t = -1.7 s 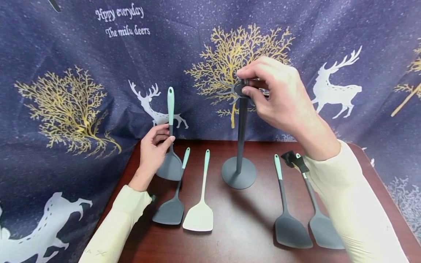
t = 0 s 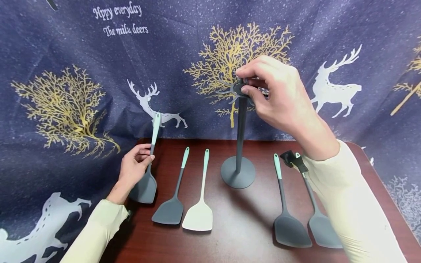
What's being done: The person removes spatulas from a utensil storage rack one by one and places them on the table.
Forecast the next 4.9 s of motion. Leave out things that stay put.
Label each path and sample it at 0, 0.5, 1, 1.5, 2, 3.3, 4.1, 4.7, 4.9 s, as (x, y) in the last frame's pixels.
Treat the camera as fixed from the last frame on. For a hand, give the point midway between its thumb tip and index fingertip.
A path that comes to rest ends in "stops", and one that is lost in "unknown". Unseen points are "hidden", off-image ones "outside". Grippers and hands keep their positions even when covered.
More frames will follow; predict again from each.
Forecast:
gray spatula with mint handle: (150, 162) (149, 173) (151, 179) (151, 181) (151, 182) stops
left hand: (150, 151) (151, 160) (152, 167) (152, 169) (153, 171) stops

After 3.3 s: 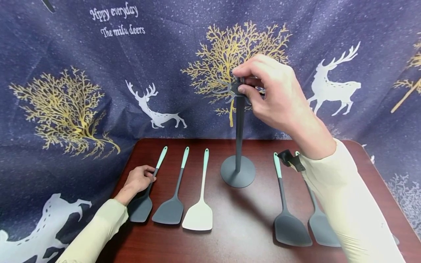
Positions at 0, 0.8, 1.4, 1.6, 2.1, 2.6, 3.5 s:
left hand: (153, 175) (153, 176) (152, 175) (151, 174) (158, 166) (177, 162) (194, 163)

